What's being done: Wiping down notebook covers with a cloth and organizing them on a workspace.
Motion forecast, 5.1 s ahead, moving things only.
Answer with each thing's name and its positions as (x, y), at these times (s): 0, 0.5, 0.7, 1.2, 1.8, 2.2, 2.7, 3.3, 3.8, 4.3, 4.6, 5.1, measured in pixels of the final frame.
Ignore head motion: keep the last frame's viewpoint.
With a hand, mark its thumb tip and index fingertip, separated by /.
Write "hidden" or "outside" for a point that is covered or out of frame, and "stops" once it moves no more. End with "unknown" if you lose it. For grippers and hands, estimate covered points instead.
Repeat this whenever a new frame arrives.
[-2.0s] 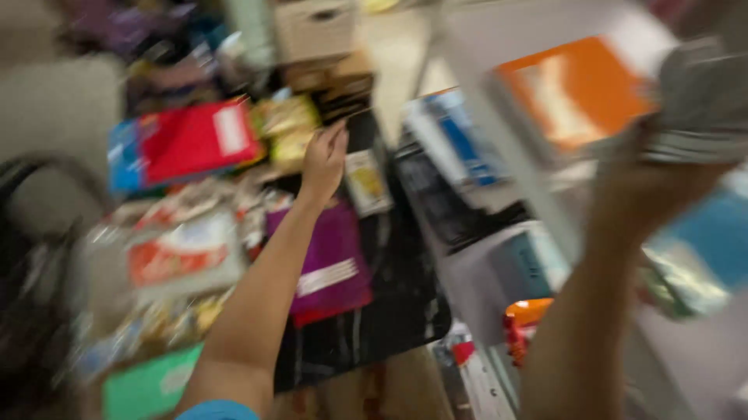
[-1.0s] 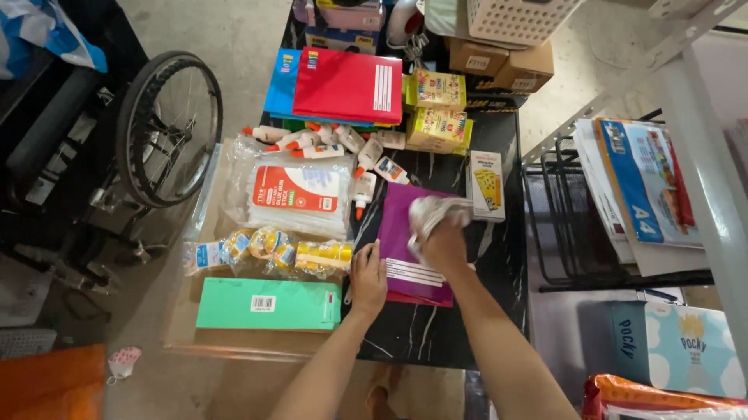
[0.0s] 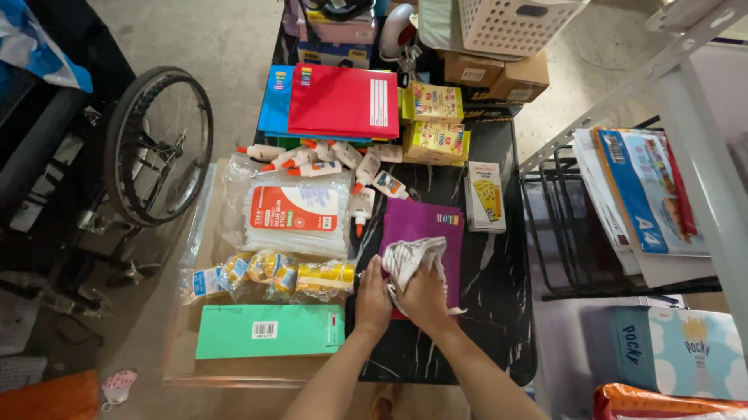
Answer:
striped white cloth: (415, 259) (420, 257) (448, 236) (418, 253) (440, 250) (423, 260) (451, 274) (432, 250) (460, 245) (483, 319) (461, 303) (436, 252)
purple notebook: (421, 253) (421, 253) (421, 253) (421, 253) (421, 253) (421, 253) (421, 253) (421, 253) (421, 253) (445, 262) (431, 256) (415, 265)
left hand: (384, 280)/(376, 257) (386, 280)/(375, 258) (387, 281)/(375, 258) (385, 280)/(380, 254) (390, 281)/(386, 255) (386, 270)/(384, 254) (394, 279)/(389, 257) (389, 279)/(386, 256) (390, 277)/(384, 251) (413, 288)/(412, 266) (414, 271)/(447, 278) (388, 268)/(400, 269)
right hand: (389, 282)/(393, 256) (390, 276)/(393, 252) (417, 256)/(438, 229) (394, 288)/(392, 255) (416, 278)/(422, 255) (385, 278)/(387, 258) (418, 286)/(437, 267) (399, 265)/(409, 247) (442, 237)/(462, 235) (477, 293)/(480, 303) (452, 308)/(453, 291) (415, 254)/(419, 236)

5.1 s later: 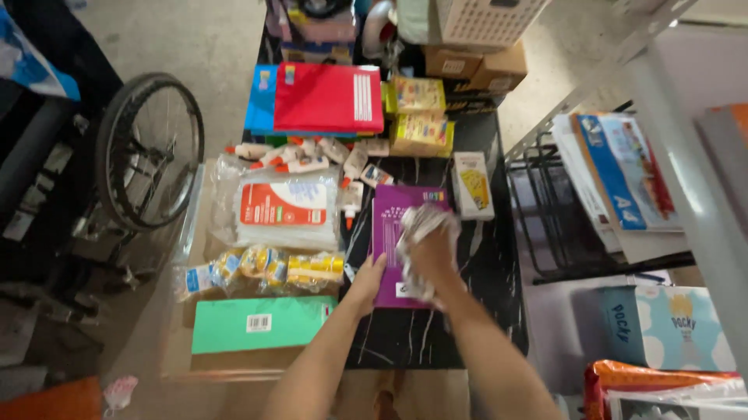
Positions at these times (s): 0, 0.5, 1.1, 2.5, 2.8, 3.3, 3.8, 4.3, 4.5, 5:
striped white cloth: (427, 233) (399, 225) (437, 245) (485, 301) (477, 261) (443, 223) (445, 220) (483, 308) (590, 286) outside
purple notebook: (408, 249) (410, 245) (413, 247) (455, 240) (424, 244) (407, 240) (403, 241) (463, 212) (630, 152) outside
left hand: (382, 253)/(394, 254) (387, 256)/(392, 252) (391, 257)/(390, 254) (421, 245)/(412, 227) (394, 244)/(390, 234) (387, 247)/(382, 235) (385, 246)/(379, 234) (425, 210)/(419, 195) (559, 149)/(564, 126) (747, 75)/(744, 70)
right hand: (406, 237)/(410, 219) (383, 231)/(389, 217) (419, 245)/(429, 234) (482, 258)/(483, 247) (471, 242)/(470, 249) (412, 225)/(423, 211) (416, 225)/(425, 212) (490, 275)/(494, 256) (639, 259)/(648, 249) outside

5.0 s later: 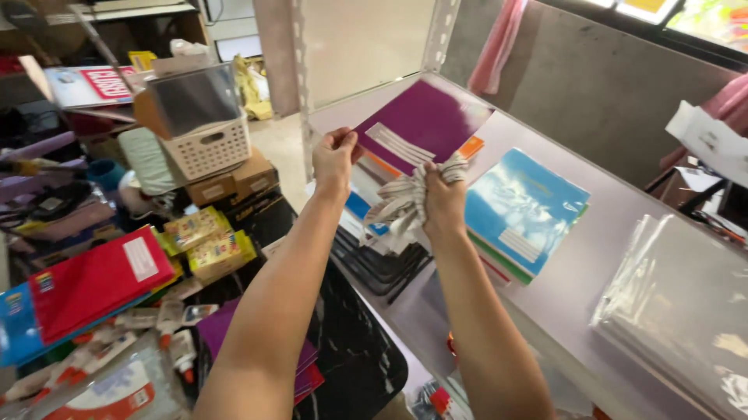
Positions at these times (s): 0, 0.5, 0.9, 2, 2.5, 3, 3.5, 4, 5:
striped white cloth: (411, 203) (448, 186) (313, 228) (228, 346) (245, 367) (237, 349) (241, 333) (232, 368) (336, 366)
purple notebook: (240, 338) (240, 338) (240, 338) (240, 338) (240, 338) (240, 338) (240, 338) (240, 338) (259, 353)
left hand: (353, 133)/(351, 131) (352, 137)/(346, 135) (230, 282)/(222, 285) (235, 384)/(211, 370) (232, 391)/(210, 369) (231, 384)/(212, 367) (234, 383)/(215, 366) (238, 387)/(223, 366) (266, 382)/(252, 363)
right hand: (432, 163)/(430, 163) (438, 172)/(451, 166) (302, 224)/(304, 216) (226, 367)/(222, 348) (251, 393)/(231, 373) (228, 370)/(224, 343) (224, 355)/(230, 328) (223, 384)/(221, 365) (318, 354)/(324, 348)

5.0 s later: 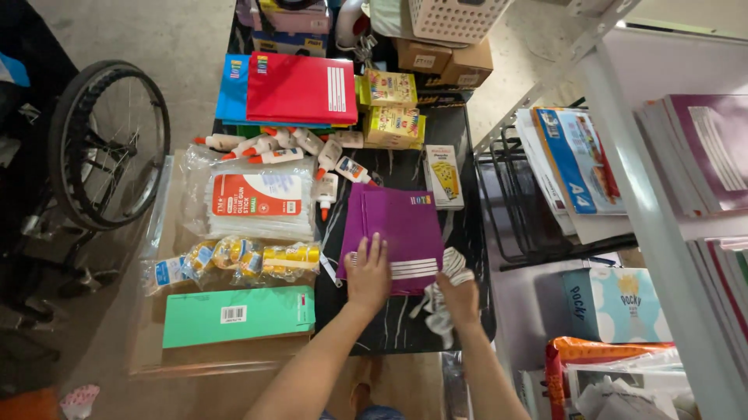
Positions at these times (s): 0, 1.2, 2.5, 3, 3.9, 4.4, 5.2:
striped white cloth: (446, 292) (381, 262) (363, 240) (371, 210) (404, 197) (416, 212) (486, 233)
purple notebook: (403, 241) (385, 237) (383, 231) (383, 231) (385, 233) (389, 235) (453, 204)
left hand: (385, 264)/(383, 242) (362, 243)/(356, 225) (335, 223)/(362, 225) (339, 224)/(364, 226) (362, 241)/(362, 226) (365, 243)/(363, 227) (421, 233)/(424, 208)
right hand: (438, 272)/(442, 269) (366, 281)/(384, 251) (348, 252)/(344, 237) (353, 217)/(361, 200) (369, 202)/(376, 193) (396, 210)/(407, 210) (467, 248)/(473, 226)

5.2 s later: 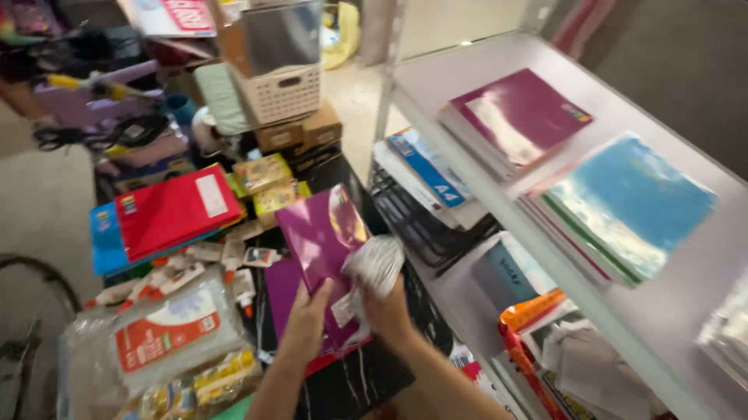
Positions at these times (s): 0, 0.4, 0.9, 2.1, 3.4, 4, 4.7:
striped white cloth: (374, 266) (526, 178) (551, 144) (305, 301) (309, 278) (314, 269) (306, 294)
purple notebook: (332, 257) (467, 118) (529, 98) hidden hidden hidden hidden
left hand: (323, 292)/(319, 268) (396, 124)/(397, 132) (454, 86)/(458, 79) (289, 329)/(275, 313) (291, 322)/(272, 312) (290, 323)/(269, 314) (279, 321)/(275, 312)
right hand: (366, 286)/(360, 266) (538, 153)/(534, 139) (557, 125)/(557, 117) (295, 329)/(288, 310) (292, 304)/(291, 276) (300, 295)/(311, 267) (305, 321)/(306, 276)

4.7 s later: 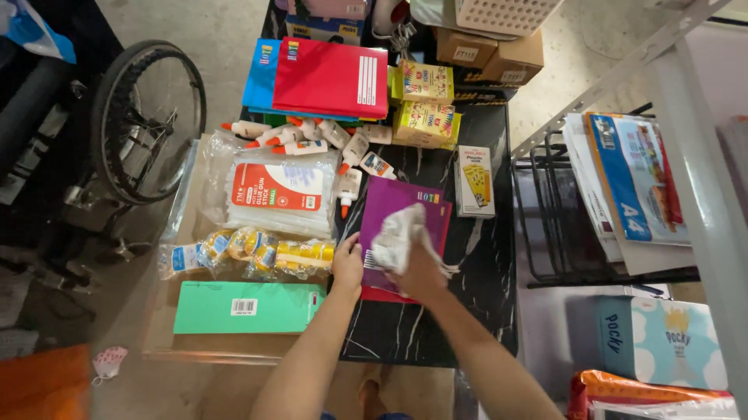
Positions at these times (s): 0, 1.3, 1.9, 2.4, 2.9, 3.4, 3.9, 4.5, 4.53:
striped white cloth: (401, 239) (412, 196) (468, 294) (393, 272) (378, 224) (431, 234) (408, 227) (602, 301) (633, 305)
purple notebook: (400, 236) (400, 236) (432, 249) (405, 245) (403, 229) (405, 238) (410, 238) (619, 217) (665, 216)
left hand: (358, 244)/(358, 233) (366, 246)/(360, 238) (397, 268)/(385, 253) (374, 247)/(393, 245) (374, 242)/(381, 233) (378, 247)/(385, 239) (379, 249)/(387, 239) (582, 272)/(590, 237) (604, 261)/(614, 222)
right hand: (387, 264)/(410, 221) (388, 209)/(397, 197) (462, 281)/(466, 270) (381, 289)/(376, 265) (371, 234)/(378, 221) (418, 242)/(419, 222) (383, 242)/(404, 219) (604, 271)/(615, 263) (642, 275)/(654, 268)

